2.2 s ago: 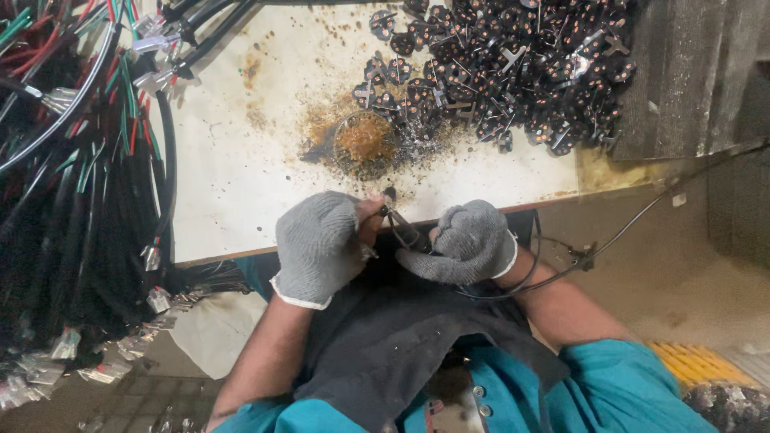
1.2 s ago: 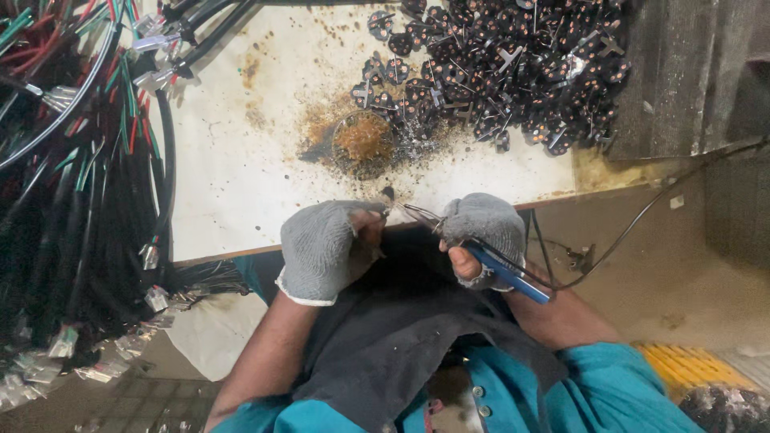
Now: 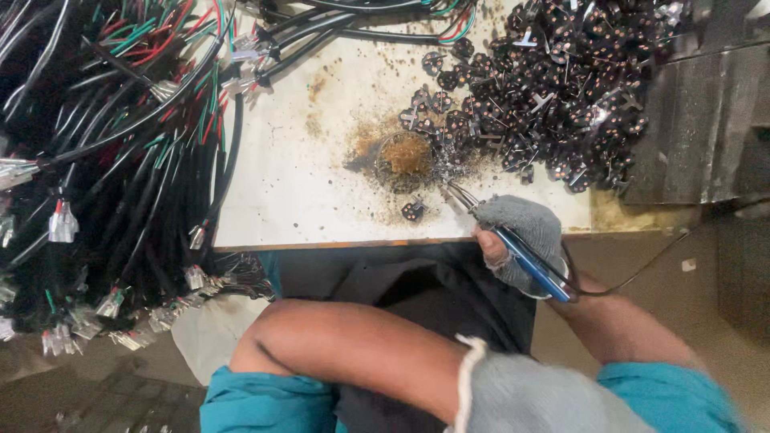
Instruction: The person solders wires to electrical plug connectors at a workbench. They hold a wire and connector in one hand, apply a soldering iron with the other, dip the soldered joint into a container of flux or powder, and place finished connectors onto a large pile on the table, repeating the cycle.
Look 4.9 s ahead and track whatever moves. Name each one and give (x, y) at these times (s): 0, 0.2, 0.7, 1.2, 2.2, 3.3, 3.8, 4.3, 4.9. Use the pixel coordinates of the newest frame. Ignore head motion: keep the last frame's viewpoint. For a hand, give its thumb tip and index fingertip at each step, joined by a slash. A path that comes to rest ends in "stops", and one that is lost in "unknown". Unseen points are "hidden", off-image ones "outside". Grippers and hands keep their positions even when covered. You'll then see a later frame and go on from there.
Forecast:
blue-handled soldering iron: (508, 241) (498, 239) (488, 240) (455, 227) (491, 237) (485, 255) (475, 268) (464, 235) (451, 240)
black cable with colored wires: hidden hidden hidden hidden (354, 249) (400, 274) (390, 262) (352, 191) (350, 214)
left hand: outside (450, 335)/(457, 310) (398, 230)/(387, 231) (394, 255)/(386, 243) (308, 275)/(307, 269) (407, 292)/(406, 271) (405, 267)/(401, 261) (367, 187)/(359, 191) (374, 203)/(363, 211)
right hand: (476, 236)/(482, 228) (464, 229)/(471, 215) (448, 228)/(466, 235) (410, 224)/(433, 224) (428, 252)/(441, 224) (428, 260)/(432, 256) (420, 258)/(438, 258) (421, 233)/(442, 227) (416, 236)/(430, 230)

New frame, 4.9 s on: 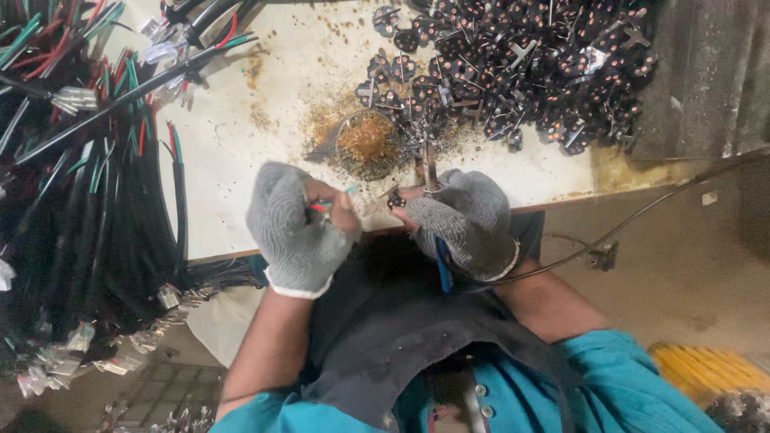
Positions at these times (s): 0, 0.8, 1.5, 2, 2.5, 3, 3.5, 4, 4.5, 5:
blue-handled soldering iron: (437, 219) (463, 269) (451, 265) (448, 265) (464, 268) (453, 266) (481, 265) (478, 224) (456, 215) (482, 223)
black cable with colored wires: (320, 206) (381, 220) (385, 220) (385, 218) (387, 219) (386, 218) (387, 217) (389, 218) (390, 218) (377, 236)
left hand: (346, 190)/(334, 201) (386, 226)/(378, 218) (386, 227)/(383, 210) (389, 225)/(379, 212) (391, 225)/(383, 213) (386, 225)/(384, 214) (388, 221)/(383, 213) (392, 225)/(383, 214) (399, 225)/(384, 210) (396, 246)/(386, 240)
right hand: (399, 218)/(413, 212) (439, 263)/(432, 252) (431, 277)/(436, 272) (433, 267)/(433, 255) (448, 262)/(439, 248) (442, 267)/(442, 259) (451, 260)/(456, 254) (431, 234)/(438, 220) (402, 219)/(404, 207) (414, 232)/(418, 210)

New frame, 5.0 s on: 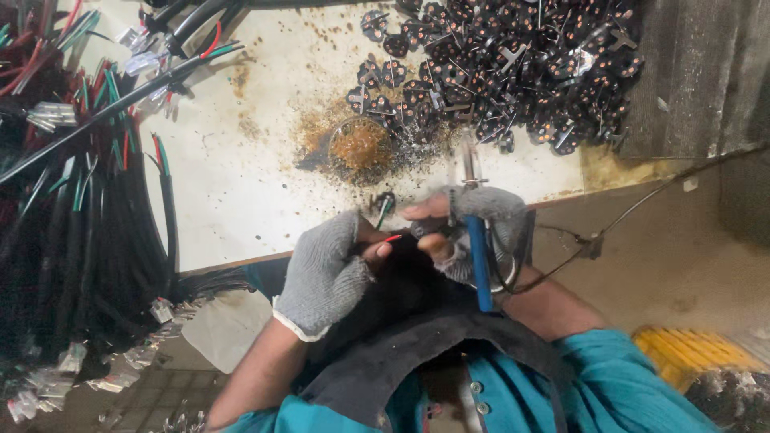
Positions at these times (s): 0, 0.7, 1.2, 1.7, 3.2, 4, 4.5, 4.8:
blue-handled soldering iron: (475, 224) (462, 229) (485, 208) (468, 212) (430, 224) (459, 266) (440, 261) (439, 262)
black cable with colored wires: (371, 238) (371, 238) (288, 176) (299, 170) (374, 212) stops
round black connector: (384, 203) (369, 192) (260, 124) (286, 117) (387, 203) stops
left hand: (390, 248)/(379, 242) (393, 246)/(378, 241) (326, 177)/(309, 190) (325, 165)/(310, 174) (374, 224)/(366, 219) (381, 216)/(369, 213) (383, 219)/(370, 214) (385, 221)/(370, 218)
right hand: (408, 235)/(411, 212) (404, 240)/(410, 237) (420, 198)/(426, 197) (417, 201)/(421, 200) (408, 225)/(403, 216) (427, 266)/(423, 246) (429, 280)/(437, 270) (430, 268)/(436, 261)

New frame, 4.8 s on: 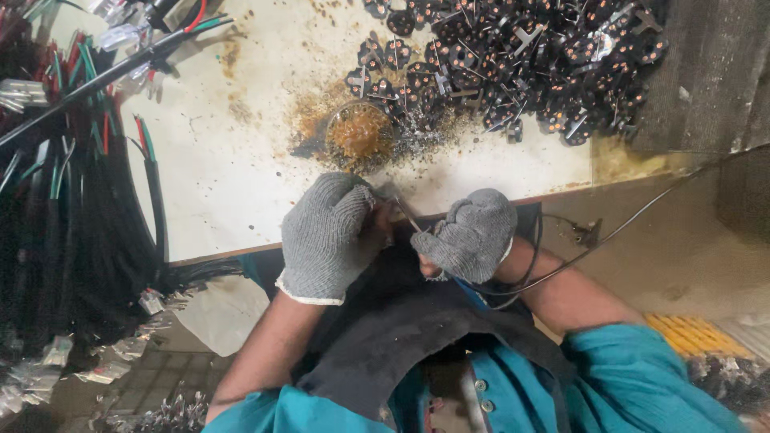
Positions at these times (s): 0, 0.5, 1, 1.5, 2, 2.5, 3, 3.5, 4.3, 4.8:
blue-handled soldering iron: (438, 253) (455, 255) (441, 253) (449, 254) (567, 175) (521, 190) (443, 208) (436, 207) (439, 214) (433, 200)
black cable with colored wires: (374, 203) (372, 202) (374, 201) (373, 201) (374, 200) (374, 199) (374, 197) (374, 196) (338, 246) hidden
black cable with colored wires: (102, 79) (102, 79) (102, 79) (102, 79) (102, 79) (102, 79) (102, 79) (102, 79) (102, 79) (188, 5)
round black connector: (514, 131) (514, 131) (514, 131) (514, 131) (514, 131) (451, 180) (429, 182) (406, 185) (405, 191) (395, 190)
left hand: (384, 211)/(369, 207) (385, 207)/(367, 203) (381, 209)/(370, 204) (383, 206)/(370, 201) (378, 202)/(369, 202) (379, 203)/(368, 201) (381, 212)/(369, 201) (380, 200)/(367, 201) (325, 263)/(320, 247) (194, 80)/(161, 22)
right hand: (429, 259)/(436, 251) (435, 257)/(427, 238) (432, 258)/(430, 250) (426, 247)/(443, 256) (510, 154)/(531, 150) (473, 178)/(480, 180) (421, 197)/(420, 194) (409, 203)/(398, 203) (406, 212)/(409, 212) (416, 200)/(405, 192)

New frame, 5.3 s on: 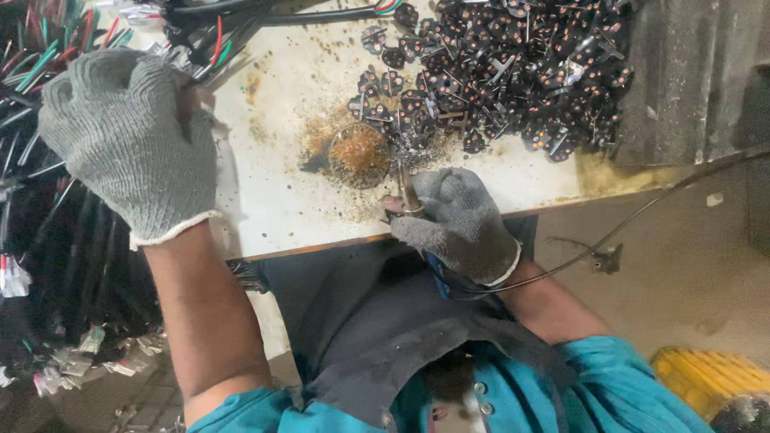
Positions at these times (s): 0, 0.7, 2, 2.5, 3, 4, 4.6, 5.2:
blue-handled soldering iron: (421, 233) (487, 236) (465, 231) (465, 228) (463, 229) (439, 228) (464, 247) (459, 270)
black cable with colored wires: (192, 78) (391, 253) (386, 252) (377, 244) (377, 245) (311, 186) (378, 229) (385, 233)
left hand: (178, 124)/(169, 107) (388, 269)/(381, 256) (403, 266)/(392, 257) (396, 250)/(391, 246) (398, 251)/(386, 250) (341, 178)/(319, 186) (382, 231)/(373, 225) (391, 246)/(378, 229)
right hand: (412, 231)/(399, 227) (417, 247)/(422, 236) (410, 259)/(414, 247) (406, 246)/(415, 239) (405, 242)/(411, 238) (418, 227)/(414, 223) (426, 272)/(430, 224) (433, 265)/(431, 253)

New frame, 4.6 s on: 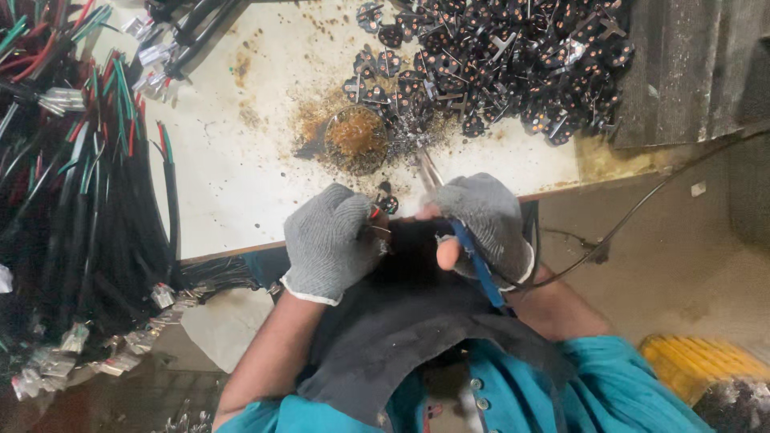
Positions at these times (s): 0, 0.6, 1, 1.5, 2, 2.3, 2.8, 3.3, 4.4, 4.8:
blue-handled soldering iron: (462, 235) (456, 259) (455, 261) (449, 261) (457, 258) (447, 261) (460, 260) (453, 213) (471, 218) (461, 217)
round black connector: (387, 203) (390, 209) (390, 209) (391, 209) (390, 206) (391, 208) (391, 206) (390, 205) (379, 189) (375, 190)
left hand: (377, 222)/(368, 216) (386, 236)/(374, 219) (383, 233)/(377, 219) (387, 232)/(380, 219) (388, 232)/(379, 214) (387, 231)/(381, 214) (384, 229)/(377, 213) (386, 232)/(378, 213) (396, 239)/(390, 230) (394, 237)/(381, 239)
right hand: (424, 261)/(427, 213) (429, 255)/(428, 243) (435, 260)/(427, 244) (431, 254)/(448, 263) (436, 258)/(426, 246) (441, 251)/(436, 261) (431, 251)/(438, 244) (413, 221)/(412, 206) (408, 229)/(411, 224) (401, 238)/(407, 222)

